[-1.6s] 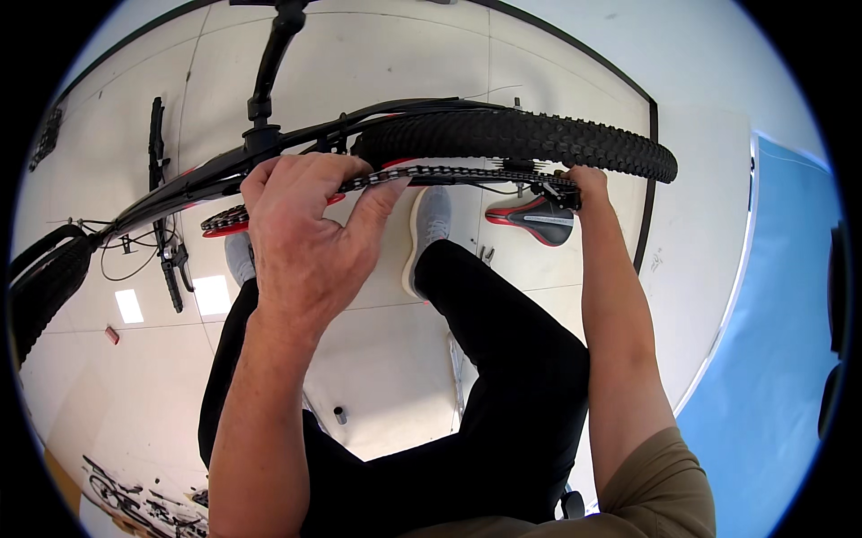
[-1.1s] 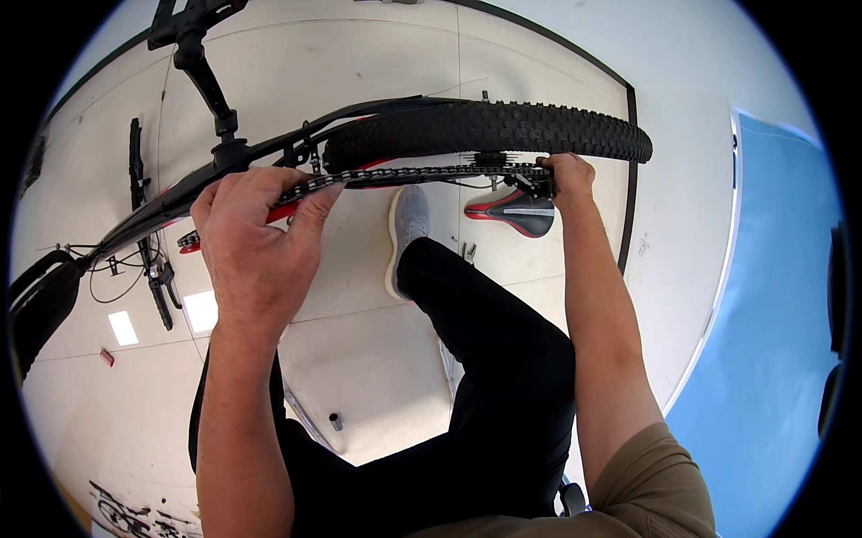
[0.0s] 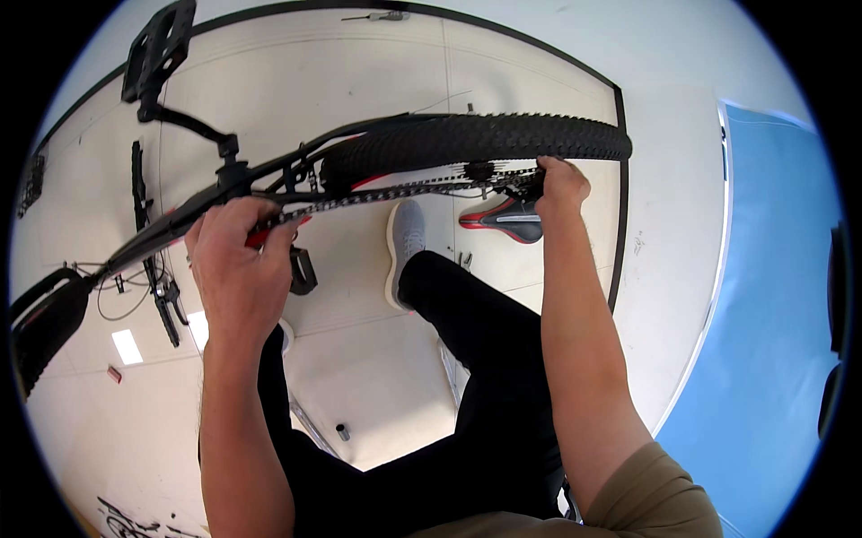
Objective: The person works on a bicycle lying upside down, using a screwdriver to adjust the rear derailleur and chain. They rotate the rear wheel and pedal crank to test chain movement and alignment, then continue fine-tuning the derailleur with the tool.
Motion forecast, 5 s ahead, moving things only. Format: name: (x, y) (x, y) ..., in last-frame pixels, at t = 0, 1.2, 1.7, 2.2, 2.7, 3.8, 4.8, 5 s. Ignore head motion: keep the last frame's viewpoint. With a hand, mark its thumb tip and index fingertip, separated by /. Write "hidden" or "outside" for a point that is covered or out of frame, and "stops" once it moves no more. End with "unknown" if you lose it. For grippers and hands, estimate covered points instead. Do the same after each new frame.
bicycle chain: (370, 195) (385, 199) (388, 198) (389, 224) (391, 229) (392, 227) (396, 217) (395, 216)
black rear derailleur: (523, 186) (521, 191) (524, 198) hidden hidden hidden (526, 206) (525, 206)
left hand: (285, 224)/(269, 213) (287, 235)/(271, 222) (355, 243)/(340, 215) (396, 240)/(392, 224) (408, 246)/(409, 221) (414, 257)/(412, 219) (410, 256)/(406, 206) (411, 256)/(406, 207)
right hand: (541, 156)/(545, 155) (536, 178)/(538, 169) (541, 179)/(540, 175) (546, 175)/(551, 167) (550, 171)/(562, 161) (552, 167)/(558, 157) stops

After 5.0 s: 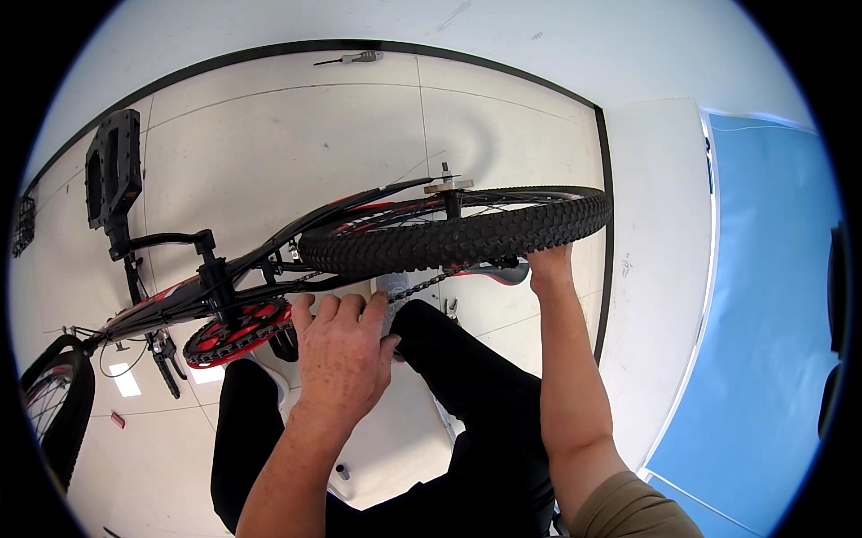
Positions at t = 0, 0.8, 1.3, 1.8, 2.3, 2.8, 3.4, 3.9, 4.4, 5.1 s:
bicycle chain: (370, 304) (374, 309) (368, 316) (370, 319) (367, 317) (374, 314) (385, 325) (366, 306) (406, 298) (458, 254)
red chainring with black cranks and pedals: (240, 332) (240, 332) (240, 332) (240, 332) (240, 332) (240, 332) (240, 332) (240, 332) (226, 338) (230, 288)
black rear derailleur: (504, 262) (506, 264) (511, 264) (512, 264) (511, 263) (503, 258) (491, 242) (486, 249) stops
left hand: (388, 340)/(380, 295) (391, 341)/(384, 302) (397, 336)/(397, 315) (398, 339)/(399, 318) (389, 332)/(394, 313) (386, 329)/(395, 313) (385, 334)/(403, 315) (359, 324)/(367, 301) (387, 330)/(381, 298) (485, 254)/(477, 259)
right hand: (523, 224)/(529, 210) (521, 224)/(539, 206) (525, 224)/(536, 208) (524, 221)/(536, 207) (529, 218)/(531, 214) (523, 221)/(524, 215) (526, 229)/(530, 212) (504, 290)/(499, 268) (298, 353)/(281, 358) (244, 407)/(234, 394)

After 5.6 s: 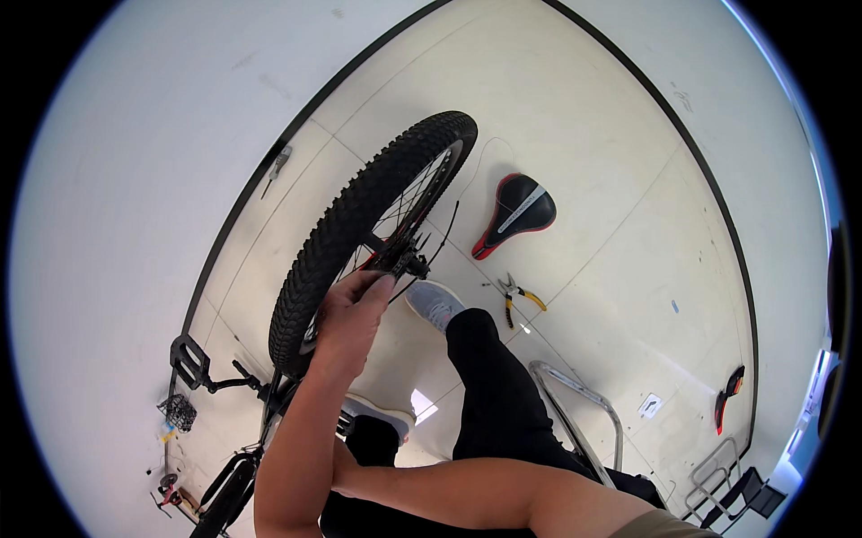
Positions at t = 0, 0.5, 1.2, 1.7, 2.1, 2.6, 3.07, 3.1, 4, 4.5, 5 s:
bicycle chain: (364, 296) (371, 285) (371, 285) (372, 287) (377, 277) (372, 283) (377, 286) (377, 287) (337, 358) (327, 362) (327, 362)
red chainring with black cranks and pedals: (273, 395) (273, 398) (292, 410) (280, 407) (274, 400) (277, 402) (293, 418) (294, 418) (296, 415) (297, 417) (288, 424)
left hand: (389, 282)/(393, 283) (392, 280)/(393, 272) (400, 266)/(397, 277) (392, 275)/(395, 281) (402, 262)/(407, 260) (394, 271)/(391, 287) (406, 268)/(399, 275) (405, 273)/(399, 276) (399, 277)/(394, 266) (401, 294)/(384, 265) (430, 466)/(405, 454)
right hand: (294, 454)/(297, 450) (305, 438)/(296, 440) (309, 441)/(300, 440) (303, 444)/(296, 442) (301, 438)/(293, 441) (307, 439)/(297, 438) (312, 444)/(304, 441) (312, 443)/(305, 441) (323, 445)/(317, 444) (325, 454)/(321, 452) (307, 456)/(304, 458)

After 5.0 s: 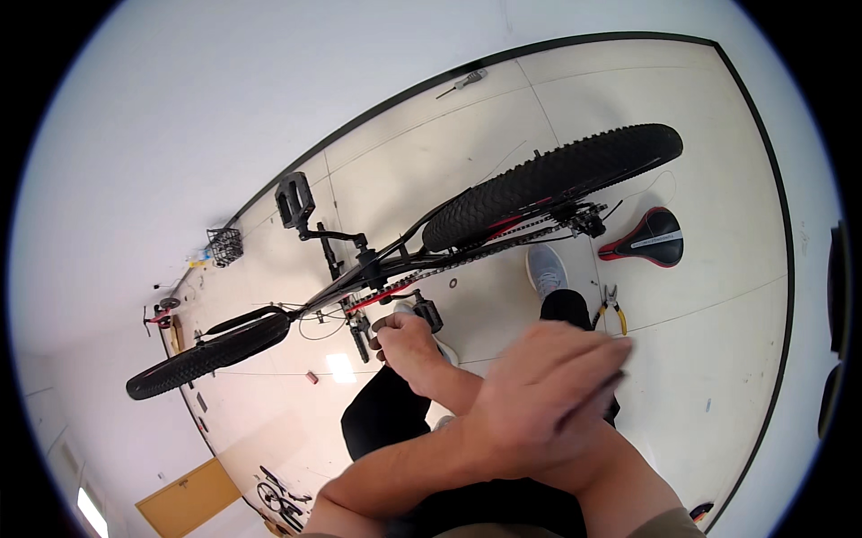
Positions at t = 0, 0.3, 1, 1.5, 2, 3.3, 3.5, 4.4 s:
black rear derailleur: (583, 219) (583, 219) (620, 223) (635, 234) (644, 238) (658, 251) (655, 248) (646, 247)
left hand: (602, 373)/(618, 342) (430, 414)/(430, 396) (531, 260)/(531, 256) (591, 280)/(595, 274) (596, 282)/(601, 279) (593, 276)/(600, 273) stops
right hand: (380, 333)/(372, 334) (381, 314)/(375, 317) (630, 218)/(626, 209) (618, 217)/(614, 202) (633, 222)/(636, 211) (633, 256)/(629, 232) (628, 249)/(621, 227) (615, 241)/(607, 228)

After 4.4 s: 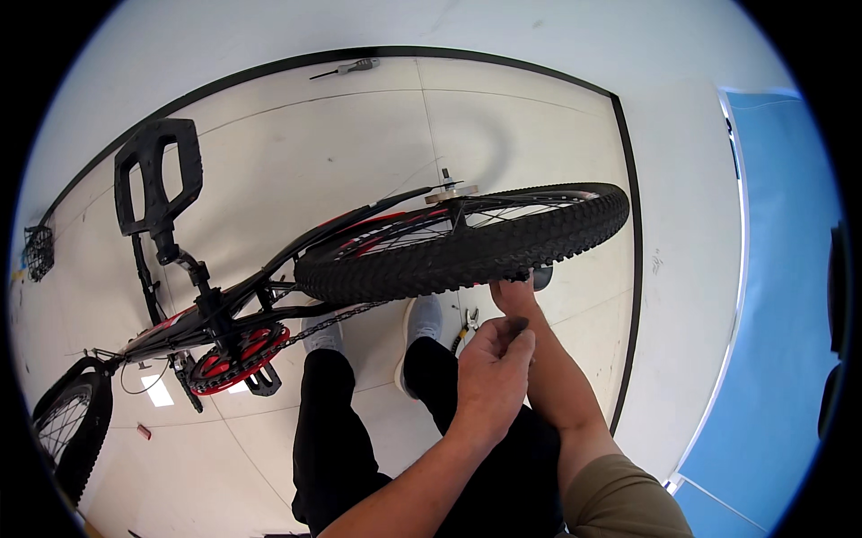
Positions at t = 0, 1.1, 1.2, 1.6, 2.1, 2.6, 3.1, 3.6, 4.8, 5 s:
bicycle chain: (357, 311) (390, 305) (401, 314) (435, 338) (420, 341) (403, 320) (386, 323) (337, 320) stops
black rear derailleur: (516, 276) (491, 272) (488, 273) (496, 277) (497, 278) (498, 280) (499, 280) (503, 281) hidden hidden
left hand: (530, 333)/(527, 326) (398, 284)/(411, 281) (414, 296)/(425, 294) (487, 312)/(492, 310) (519, 318)/(519, 315) (453, 295)/(459, 298) (419, 301)/(430, 303) (454, 308)/(453, 301) (472, 311)/(470, 304) (468, 305)/(465, 295)
right hand: (490, 271)/(483, 258) (493, 255)/(494, 241) (496, 252)/(497, 237) (493, 254)/(493, 245) (482, 265)/(473, 257) (484, 261)/(483, 247) (478, 265)/(478, 256) (480, 268)/(477, 255) (487, 254)/(479, 242) (482, 257)/(476, 244)

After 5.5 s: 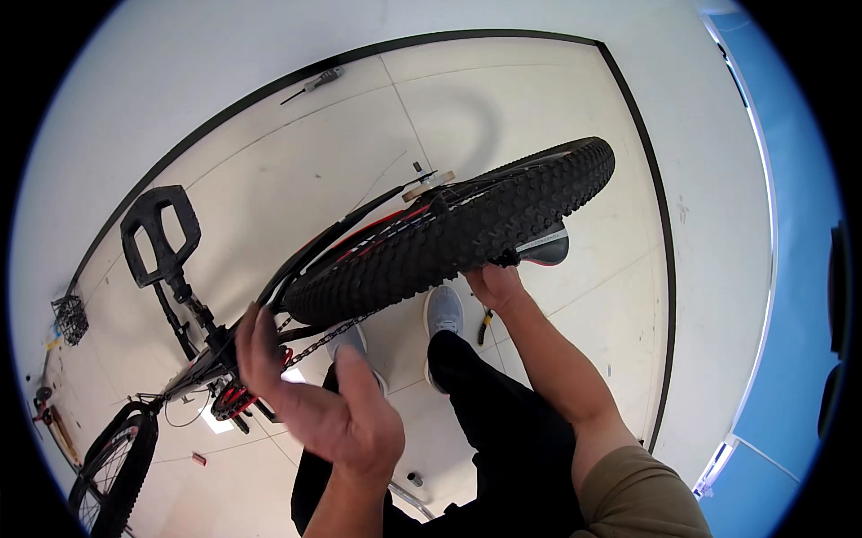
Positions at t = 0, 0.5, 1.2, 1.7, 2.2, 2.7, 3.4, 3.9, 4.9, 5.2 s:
bicycle chain: (343, 327) (343, 327) (343, 327) (343, 327) (343, 327) (343, 327) (343, 327) (288, 367) (294, 351) (299, 351)
left hand: (339, 361)/(284, 310) (393, 352)/(329, 279) (410, 329)/(326, 285) (432, 347)/(371, 300) (551, 369)/(561, 342) (550, 362)/(556, 335) (550, 364)/(554, 348) (484, 327)/(480, 306) (518, 327)/(511, 301) (512, 333)/(504, 306)
right hand: (471, 247)/(465, 230) (462, 254)/(461, 235) (504, 221)/(481, 213) (525, 216)/(510, 212) (514, 255)/(510, 245) (524, 245)/(524, 232) (493, 288)/(474, 302) (336, 333)/(333, 352) (320, 344)/(320, 355) (304, 356)/(307, 367)

